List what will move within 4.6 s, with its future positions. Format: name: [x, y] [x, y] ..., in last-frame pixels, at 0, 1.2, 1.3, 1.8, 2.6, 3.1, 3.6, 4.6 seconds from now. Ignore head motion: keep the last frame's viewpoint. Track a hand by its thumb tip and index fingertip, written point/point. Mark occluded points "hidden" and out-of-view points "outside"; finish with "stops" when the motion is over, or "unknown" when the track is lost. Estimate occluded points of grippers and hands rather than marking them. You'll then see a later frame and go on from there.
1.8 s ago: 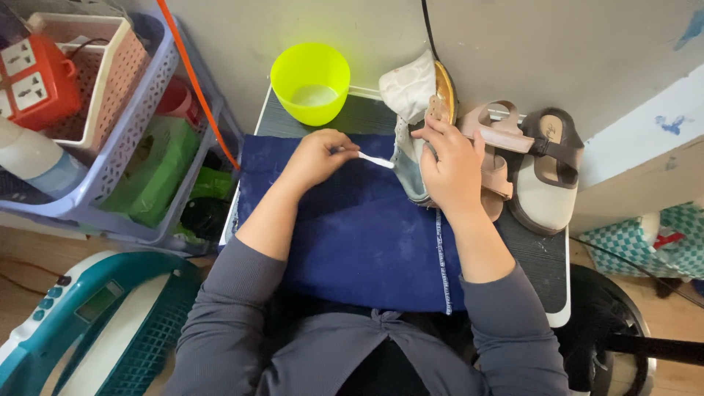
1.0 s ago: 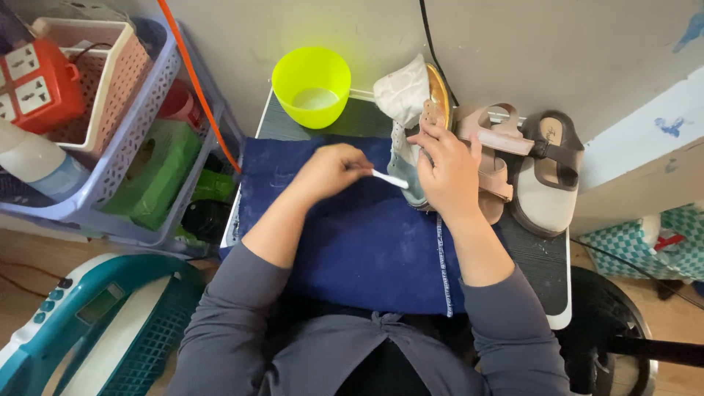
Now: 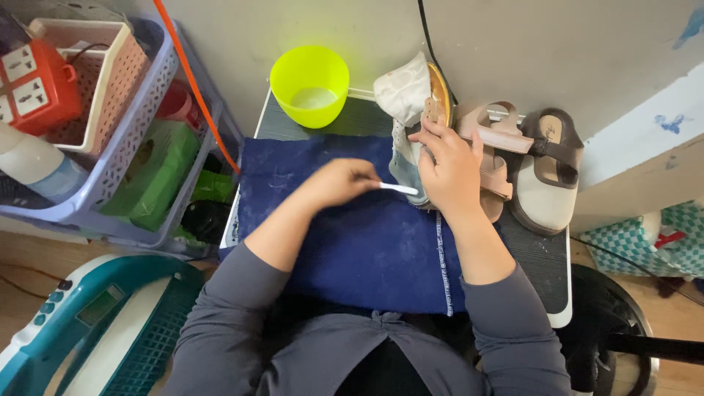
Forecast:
white toothbrush: [388, 186] [373, 182] [356, 171] [365, 176] [362, 177] [313, 109] [304, 101] [286, 83]
white and pastel shoe with gold sole: [417, 132] [397, 137] [392, 136] [390, 139] [393, 139] [400, 142] stops
left hand: [381, 187]/[380, 184] [364, 178]/[362, 176] [345, 167]/[341, 164] [360, 175]/[358, 172] [353, 173]/[350, 169] [297, 124]/[301, 116] [304, 82]/[307, 87] [273, 110]/[280, 93]
right hand: [423, 150]/[411, 140] [395, 166]/[385, 157] [388, 168]/[378, 163] [388, 170]/[379, 167] [395, 168]/[386, 163] [405, 163]/[396, 157] stops

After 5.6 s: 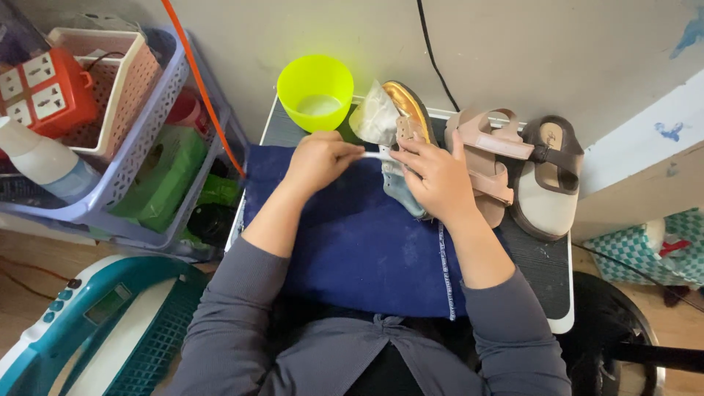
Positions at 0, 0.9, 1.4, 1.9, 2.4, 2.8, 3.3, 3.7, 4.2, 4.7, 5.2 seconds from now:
white toothbrush: [368, 154] [369, 171] [358, 158] [359, 158] [364, 166] [366, 174] [387, 196] [396, 212] [386, 186] [376, 175] [390, 182]
left hand: [358, 157]/[359, 153] [356, 172]/[360, 168] [342, 157]/[347, 154] [347, 159]/[349, 155] [352, 165]/[351, 162] [354, 173]/[352, 170] [377, 197]/[375, 193] [386, 208]/[384, 205] [374, 189]/[376, 186] [363, 176]/[361, 172] [379, 184]/[376, 183]

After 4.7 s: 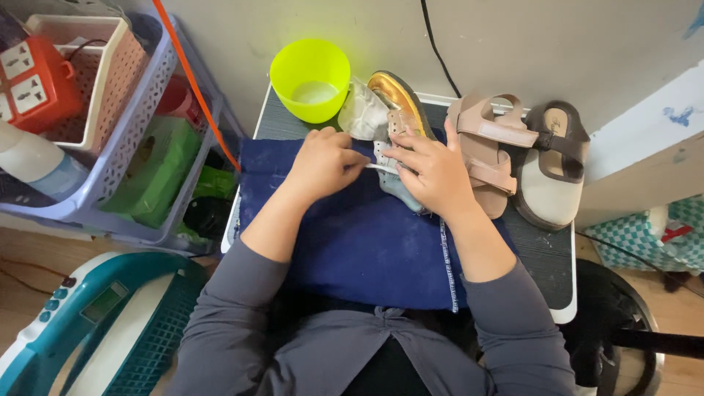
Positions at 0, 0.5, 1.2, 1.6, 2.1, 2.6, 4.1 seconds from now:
white toothbrush: [375, 166] [390, 174] [384, 164] [387, 182] [375, 174] [368, 160] [361, 145]
left hand: [362, 168]/[360, 163] [378, 175]/[376, 174] [373, 168]/[374, 165] [376, 183]/[374, 178] [362, 172]/[360, 169] [353, 159]/[353, 157] [347, 146]/[351, 144]

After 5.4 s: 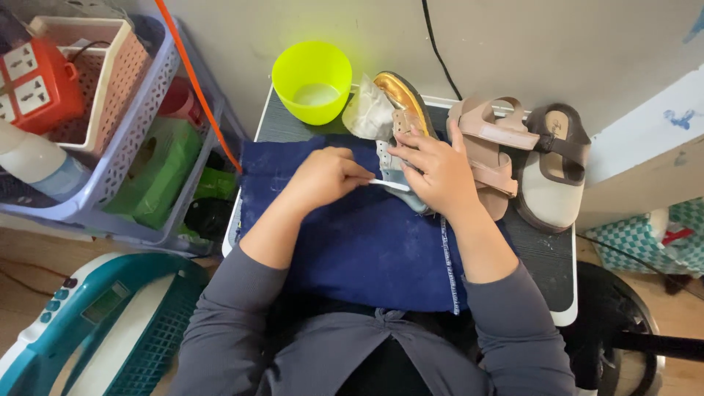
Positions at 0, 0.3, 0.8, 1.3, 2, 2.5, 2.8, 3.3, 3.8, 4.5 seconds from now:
white toothbrush: [382, 183] [385, 189] [347, 125] [281, 75] [297, 74] [291, 79] [288, 82] [278, 80] [321, 134] [358, 168]
white and pastel shoe with gold sole: [398, 137] [398, 137] [407, 135] [425, 242] [406, 213] [413, 209] [407, 201] stops
left hand: [366, 183]/[366, 178] [369, 189]/[375, 186] [342, 134]/[346, 122] [278, 98]/[289, 92] [283, 91]/[290, 79] [301, 62]/[304, 69] [267, 94]/[278, 88] [259, 110]/[271, 91] [301, 145]/[308, 137] [338, 171]/[349, 172]
right hand: [404, 164]/[393, 153] [403, 162]/[392, 151] [423, 145]/[426, 135] [429, 195]/[425, 193] [380, 152]/[377, 137] [412, 217]/[452, 151] [431, 187]/[433, 139] [393, 190]/[371, 159] [392, 193]/[391, 153] [392, 194]/[387, 156]

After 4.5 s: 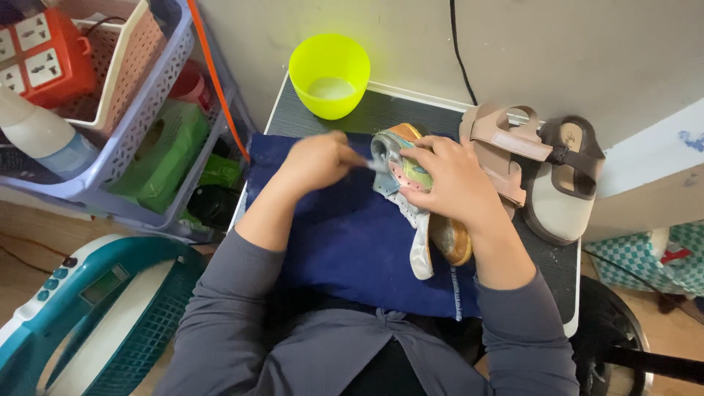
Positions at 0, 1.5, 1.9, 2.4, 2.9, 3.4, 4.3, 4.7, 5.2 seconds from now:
white toothbrush: [370, 164] [358, 176] [363, 155] [372, 160] [375, 187] [361, 176] [378, 191] [379, 194] [367, 185]
left hand: [350, 166]/[361, 168] [347, 180]/[354, 175] [350, 160]/[356, 155] [360, 165]/[361, 167] [363, 186]/[368, 187] [349, 176]/[356, 175] [369, 193]/[374, 189] [371, 192]/[373, 190] [359, 186]/[363, 180]
right hand: [404, 193]/[401, 154] [413, 188]/[412, 151] [418, 185]/[417, 146] [400, 194]/[398, 155] [399, 195]/[395, 159] [403, 192]/[403, 155] [396, 197]/[396, 161] stops

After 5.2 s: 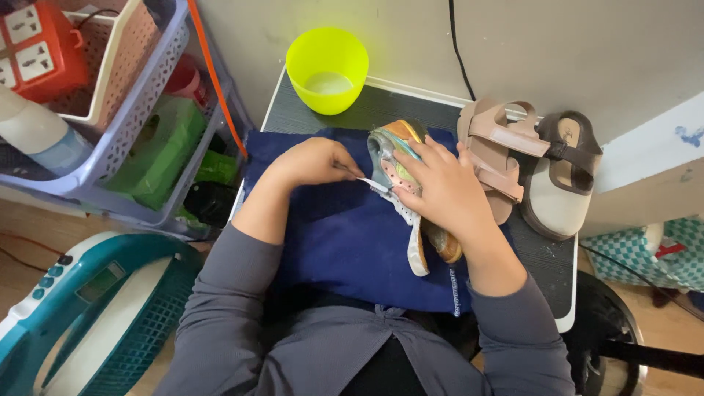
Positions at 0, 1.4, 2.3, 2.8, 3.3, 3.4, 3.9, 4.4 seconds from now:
white toothbrush: [366, 180] [371, 181] [337, 109] [314, 62] [306, 70] [305, 75] [308, 72] [371, 166]
left hand: [359, 181]/[362, 176] [359, 179]/[366, 178] [310, 56]/[314, 61] [292, 91]/[304, 73] [293, 91]/[297, 81] [292, 97]/[296, 87] [289, 103]/[300, 83] [361, 166]/[365, 165]

